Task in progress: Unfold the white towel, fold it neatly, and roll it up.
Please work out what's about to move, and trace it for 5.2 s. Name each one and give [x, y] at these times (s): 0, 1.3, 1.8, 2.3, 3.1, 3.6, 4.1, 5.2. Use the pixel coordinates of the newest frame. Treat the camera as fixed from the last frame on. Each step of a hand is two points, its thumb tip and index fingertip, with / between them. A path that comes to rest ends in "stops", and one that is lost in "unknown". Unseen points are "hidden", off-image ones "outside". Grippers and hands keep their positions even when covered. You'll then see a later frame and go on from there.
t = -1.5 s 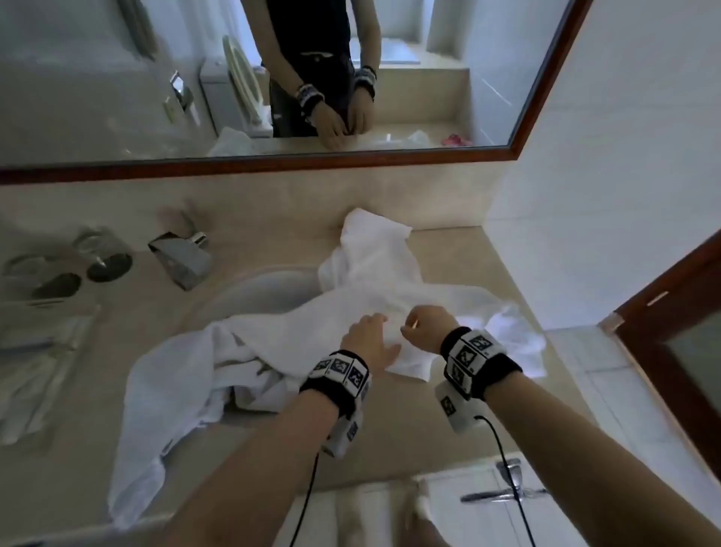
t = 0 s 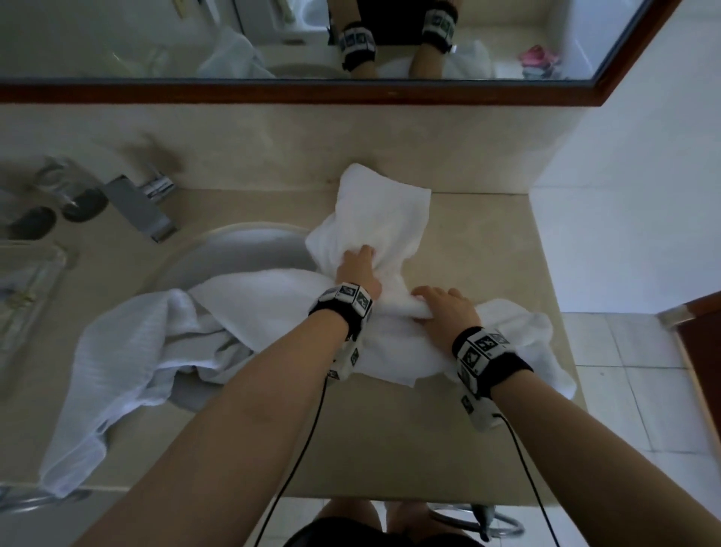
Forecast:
white towel with flower logo: [400, 336] [452, 333] [461, 280] [450, 312] [432, 320] [417, 303] [408, 309] [437, 291]
plain crumpled white towel: [374, 223] [260, 265] [267, 274] stops
left hand: [374, 281]/[370, 253] [295, 292]/[286, 294] [404, 259]/[376, 259] [406, 304]/[381, 293] [416, 271]/[397, 259] [375, 202]/[368, 200] [356, 241]/[350, 242] [370, 210]/[340, 191]
right hand: [420, 312]/[412, 294] [338, 317]/[356, 328] [468, 258]/[505, 222] [481, 317]/[488, 313] [441, 244]/[457, 258] [460, 237]/[466, 234] [436, 264]/[433, 259] [530, 181]/[557, 182]

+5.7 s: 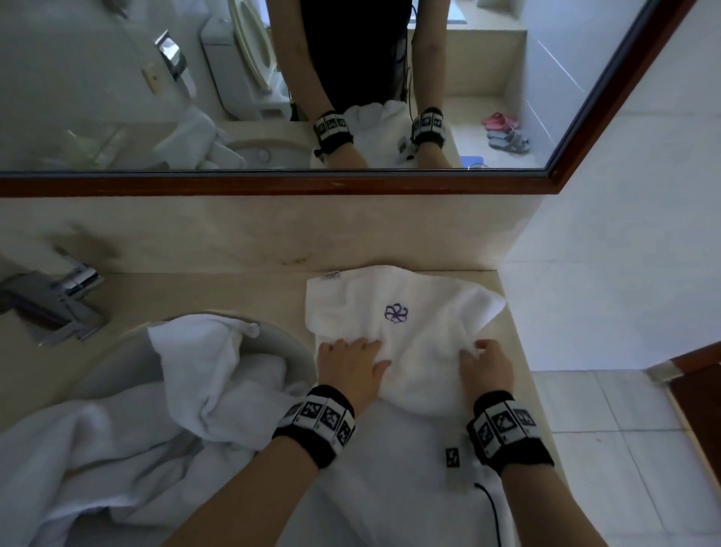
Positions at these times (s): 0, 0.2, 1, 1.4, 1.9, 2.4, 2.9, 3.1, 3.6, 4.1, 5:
white towel with flower logo: [406, 412] [404, 412] [405, 457] [402, 468] [407, 492] [401, 538] outside [398, 525] [427, 464] [413, 431] [356, 398]
left hand: [385, 357]/[377, 338] [361, 350]/[357, 343] [347, 411]/[303, 367] [338, 454]/[272, 428] [301, 485]/[245, 479] outside/[277, 518] outside/[314, 507] outside/[377, 481] [468, 443]/[434, 404] [417, 375]/[389, 324] [310, 318]/[308, 320]
right hand: [465, 349]/[481, 343] [498, 318]/[515, 312] [454, 420]/[497, 400] [460, 449]/[472, 443] [549, 475]/[569, 471] outside outside/[530, 521] [433, 521]/[453, 464] [453, 423]/[467, 381] [507, 364]/[540, 387] [299, 350]/[300, 339]

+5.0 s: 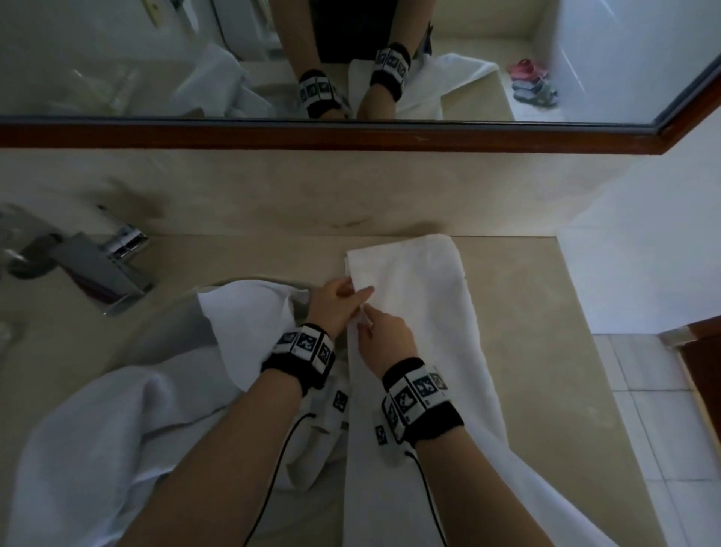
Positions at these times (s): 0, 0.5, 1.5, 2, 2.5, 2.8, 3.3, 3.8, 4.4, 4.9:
white towel with flower logo: [422, 367] [414, 396] [458, 399] [465, 439] [475, 450] [463, 456] [457, 468] [463, 487] [458, 514] [460, 522]
left hand: [371, 285]/[366, 287] [388, 301]/[378, 267] [463, 318]/[465, 289] [468, 336]/[469, 316] [490, 464]/[447, 404] [411, 442]/[400, 392] [433, 486]/[383, 415] outside/[398, 457] outside/[400, 534] outside/[397, 541]
right hand: [364, 319]/[360, 307] [418, 345]/[434, 307] [484, 330]/[490, 294] [508, 418]/[501, 392] [494, 460]/[513, 383] [492, 471]/[506, 391] [486, 513]/[474, 446] outside/[475, 472] outside/[478, 485] outside

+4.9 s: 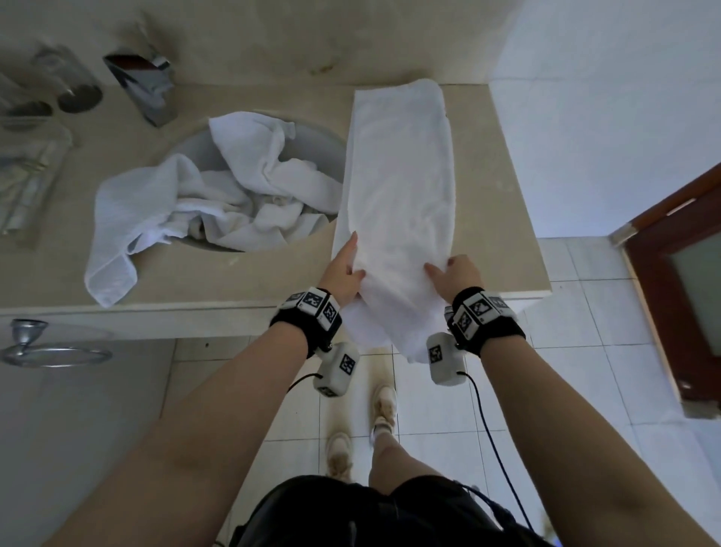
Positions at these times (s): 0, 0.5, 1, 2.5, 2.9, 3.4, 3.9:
white towel with flower logo: [398, 220] [400, 225] [406, 223] [406, 205] [406, 198] [407, 192] [406, 200]
left hand: [362, 272]/[357, 236] [344, 279]/[360, 245] [369, 269]/[356, 285] [390, 129]/[374, 110] [378, 106]/[374, 98] [369, 108]/[374, 105] [377, 119]/[369, 112]
right hand: [424, 265]/[445, 269] [445, 248]/[454, 266] [454, 274]/[469, 269] [407, 126]/[427, 108] [433, 104]/[431, 101] [436, 101]/[431, 102] [431, 115]/[426, 105]

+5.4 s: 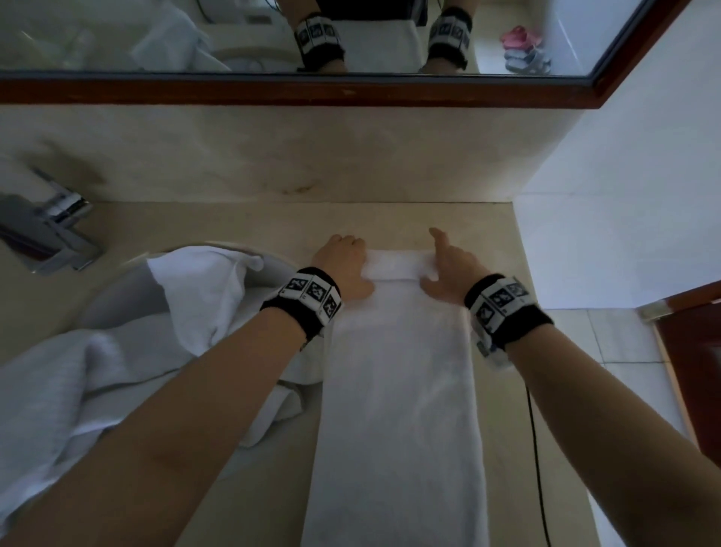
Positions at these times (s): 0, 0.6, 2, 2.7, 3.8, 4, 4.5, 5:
white towel with flower logo: [399, 383] [398, 382] [400, 382] [399, 380] [398, 348] [398, 351] [399, 367] [398, 382]
left hand: [365, 278]/[359, 259] [366, 277]/[367, 256] [380, 304]/[377, 273] [384, 318]/[382, 278] [389, 328]/[375, 309] [377, 354]/[374, 301] [407, 366]/[384, 319] [402, 423]/[389, 351]
right hand: [424, 276]/[431, 238] [435, 267]/[438, 251] [430, 306]/[433, 270] [424, 311]/[429, 279] [417, 319]/[440, 310] [418, 346]/[427, 280] [408, 366]/[433, 348] [390, 425]/[394, 341]

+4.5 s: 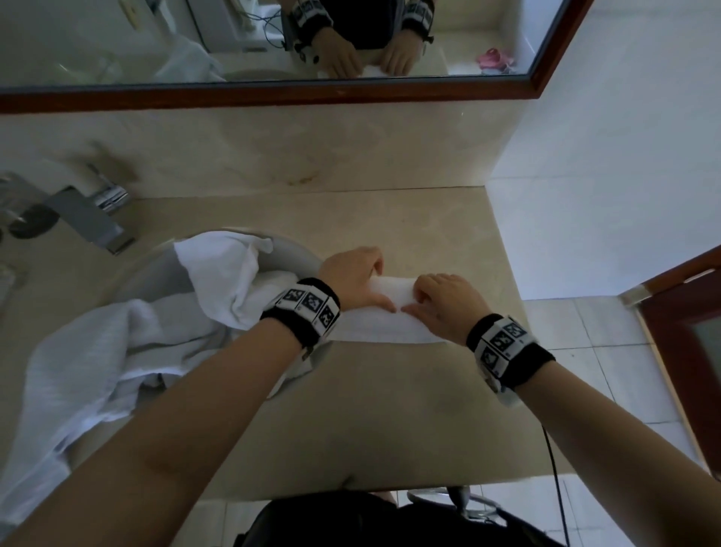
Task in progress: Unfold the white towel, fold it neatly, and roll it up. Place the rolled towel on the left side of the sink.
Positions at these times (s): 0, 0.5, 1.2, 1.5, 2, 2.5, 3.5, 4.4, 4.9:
white towel with flower logo: [392, 310] [394, 327] [390, 339] [383, 348] [307, 319] [4, 320] outside outside outside
left hand: [399, 308]/[378, 274] [397, 360]/[384, 307] [397, 360]/[382, 324] [404, 364]/[389, 321] [330, 337]/[312, 303] [77, 297]/[72, 304] outside outside [69, 312]/[56, 316]
right hand: [400, 306]/[420, 296] [387, 360]/[388, 296] [394, 368]/[392, 318] [395, 373]/[378, 308] [340, 222]/[329, 259] [4, 291]/[71, 297] outside outside [97, 291]/[112, 303]

